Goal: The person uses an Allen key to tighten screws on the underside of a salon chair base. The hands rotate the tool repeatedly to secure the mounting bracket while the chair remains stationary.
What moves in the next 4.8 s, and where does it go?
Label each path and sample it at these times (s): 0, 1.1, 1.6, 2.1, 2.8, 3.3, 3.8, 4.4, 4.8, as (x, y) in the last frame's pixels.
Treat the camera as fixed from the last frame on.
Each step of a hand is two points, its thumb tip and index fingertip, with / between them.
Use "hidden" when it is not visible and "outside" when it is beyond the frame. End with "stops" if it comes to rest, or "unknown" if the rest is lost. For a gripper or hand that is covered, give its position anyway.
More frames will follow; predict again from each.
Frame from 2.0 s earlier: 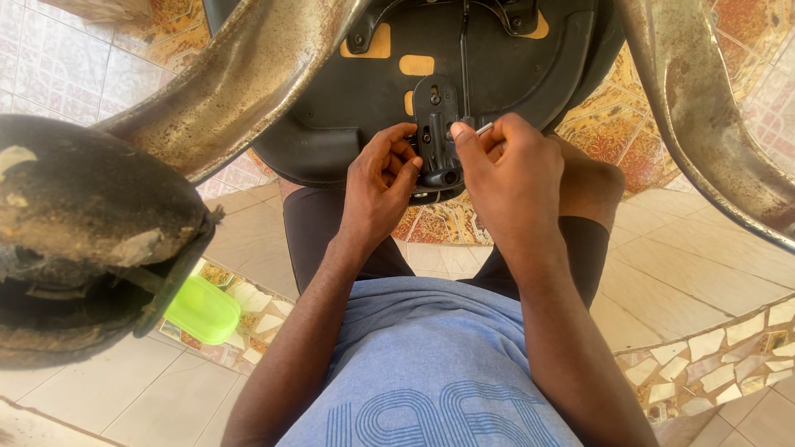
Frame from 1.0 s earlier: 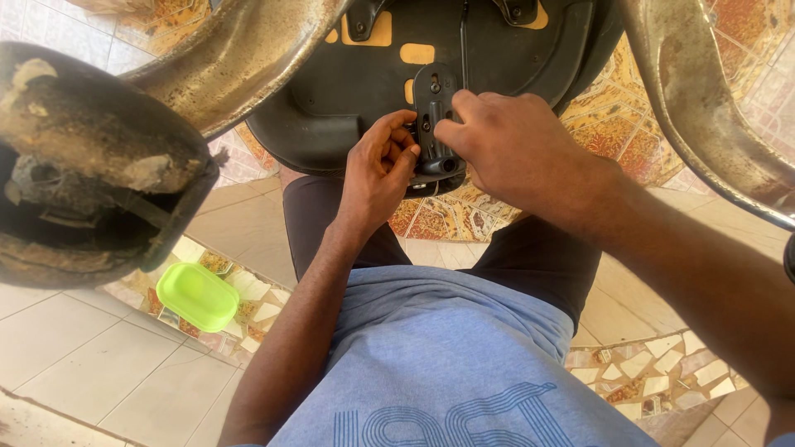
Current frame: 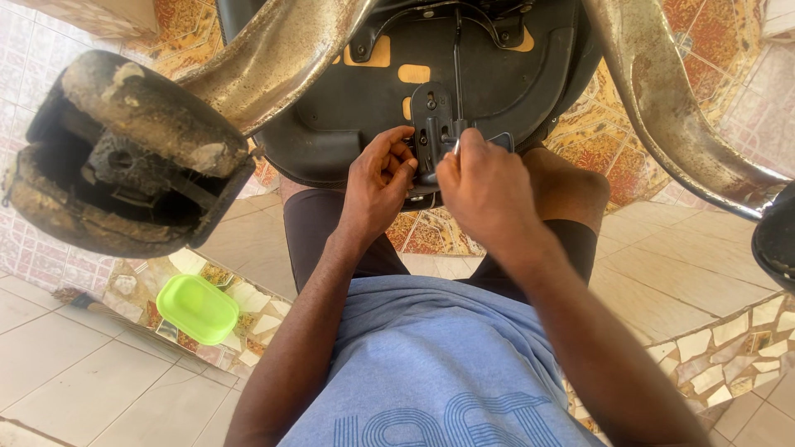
silver Allen key: (457, 147) (474, 130) (464, 122) (458, 132) (448, 147) (453, 143) (448, 137) (470, 132) (474, 129)
right hand: (448, 153)/(464, 161) (453, 130)/(475, 163) (452, 131)/(466, 144) (472, 151)/(443, 158) (432, 151)/(457, 142) (462, 153)/(460, 138) (480, 130)/(445, 130) (452, 142)/(469, 148) (455, 132)/(472, 147)

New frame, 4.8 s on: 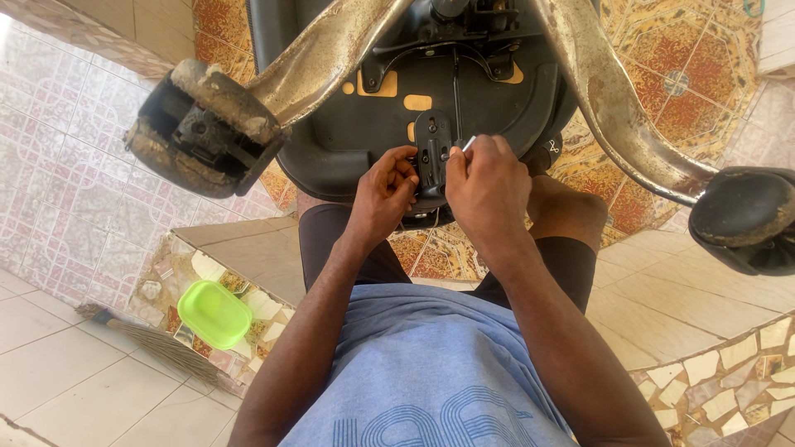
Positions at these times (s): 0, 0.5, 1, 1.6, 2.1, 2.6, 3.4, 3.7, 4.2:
silver Allen key: (468, 144) (459, 152) (450, 159) (454, 163) (445, 159) (441, 159) (432, 157) (428, 156) hidden
left hand: (414, 179)/(415, 153) (414, 178)/(415, 152) (413, 180)/(414, 153) (412, 180)/(413, 153) (412, 179)/(412, 153) (411, 180)/(412, 154) (420, 169)/(413, 153) (422, 167)/(414, 150) (426, 165)/(424, 157)
right hand: (452, 146)/(467, 159) (447, 165)/(436, 170) (434, 163)/(461, 177) (472, 158)/(462, 154) (462, 166)/(448, 156) (451, 160)/(441, 153) (440, 153)/(449, 156) (431, 153)/(442, 158) (416, 148)/(424, 160)

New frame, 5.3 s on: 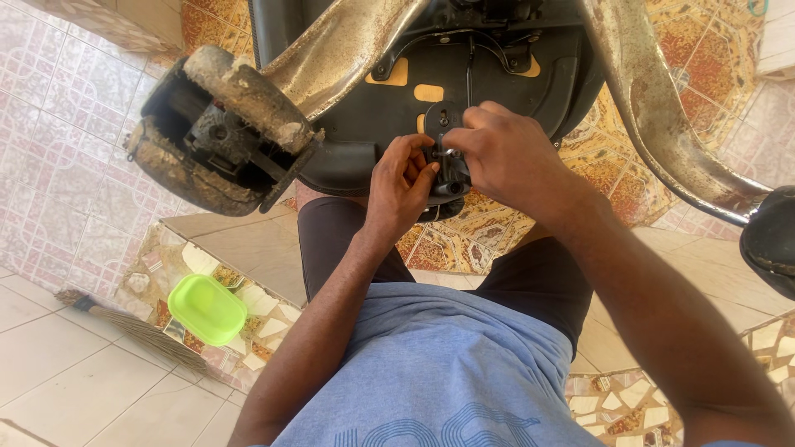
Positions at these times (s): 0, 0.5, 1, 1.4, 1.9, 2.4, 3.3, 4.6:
left hand: (435, 166)/(430, 143) (435, 166)/(427, 140) (433, 165)/(432, 151) (429, 163)/(435, 151) (434, 162)/(438, 149) (436, 158)/(437, 151) (472, 154)/(435, 157) (453, 160)/(444, 138)
right hand: (465, 152)/(450, 144) (435, 150)/(457, 158) (433, 156)/(436, 139) (440, 174)/(424, 167) (420, 170)/(443, 162) (448, 168)/(440, 154) (503, 144)/(498, 135) (458, 162)/(458, 152)

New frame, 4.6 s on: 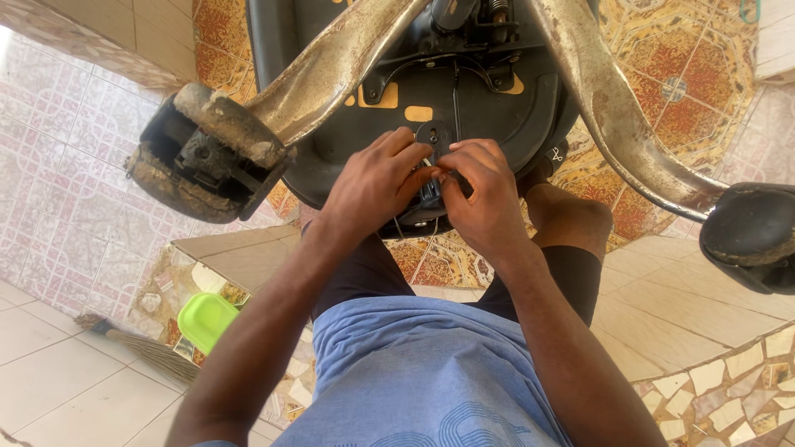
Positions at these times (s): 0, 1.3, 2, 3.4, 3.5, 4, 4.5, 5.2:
silver Allen key: (429, 164) (423, 186) (426, 185) (429, 175) (432, 175) (442, 171) (441, 169) (431, 170)
left hand: (435, 174)/(426, 154) (416, 174)/(418, 170) (419, 188)/(417, 170) (419, 188)/(411, 154) (420, 188)/(412, 155) (427, 182)/(421, 161) (421, 179)/(422, 168) (424, 180)/(422, 170)
right hand: (441, 175)/(441, 166) (420, 205)/(428, 174) (415, 196)/(430, 179) (443, 177)/(431, 174) (456, 170)/(436, 175) (425, 170)/(456, 182) (420, 168)/(444, 189) (432, 182)/(416, 177)

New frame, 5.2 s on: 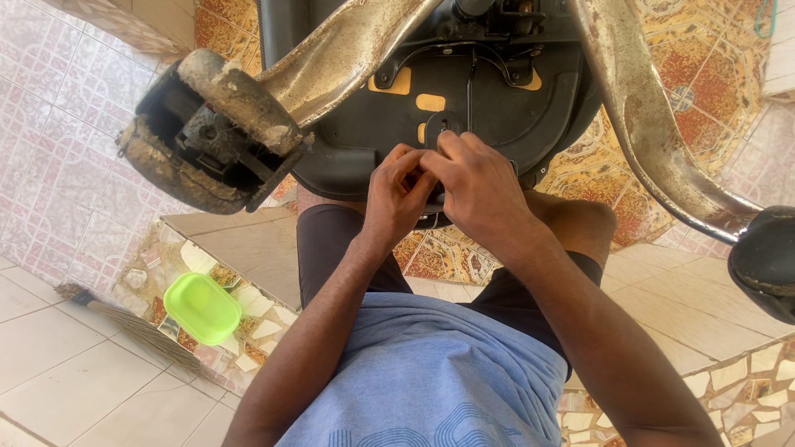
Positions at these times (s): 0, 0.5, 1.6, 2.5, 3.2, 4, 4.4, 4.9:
silver Allen key: (446, 161) (439, 161) hidden (459, 157) (448, 149) (435, 175) (435, 176) (445, 170)
left hand: (436, 170)/(435, 160) (431, 167)/(437, 157) (437, 174)/(428, 137) (437, 167)/(432, 158) (433, 169)/(432, 157) (427, 178)/(424, 141) (444, 195)/(409, 197) (458, 179)/(441, 195)
right hand: (445, 174)/(430, 167) (423, 160)/(452, 162) (449, 180)/(449, 173) (435, 157)/(479, 184) (437, 159)/(456, 160) (447, 171)/(433, 157) (490, 167)/(489, 155) (465, 181)/(458, 163)

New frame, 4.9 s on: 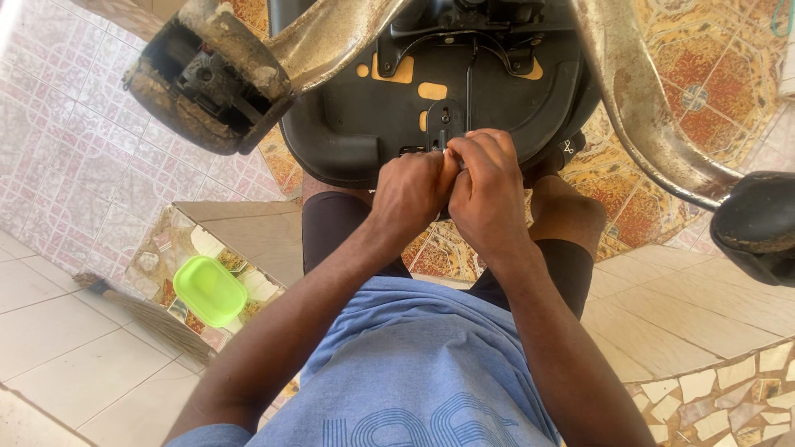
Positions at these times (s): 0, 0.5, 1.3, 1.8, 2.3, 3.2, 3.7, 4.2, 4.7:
silver Allen key: (445, 153) (449, 161) (456, 139) (442, 128) (434, 146) (443, 146) (429, 137) (414, 128) (417, 141)
left hand: (457, 161)/(441, 179) (446, 147)/(433, 149) (453, 146)/(437, 151) (448, 149)/(427, 146) (444, 153)/(432, 141) (457, 149)/(433, 173) (466, 132)/(436, 159) (422, 129)/(422, 125) (439, 139)/(425, 140)
right hand: (463, 162)/(456, 144) (448, 172)/(452, 151) (459, 140)/(471, 136) (462, 146)/(446, 129) (460, 147)/(442, 140) (465, 160)/(458, 141) (465, 154)/(463, 135) (485, 145)/(478, 141) (487, 147)/(481, 143)

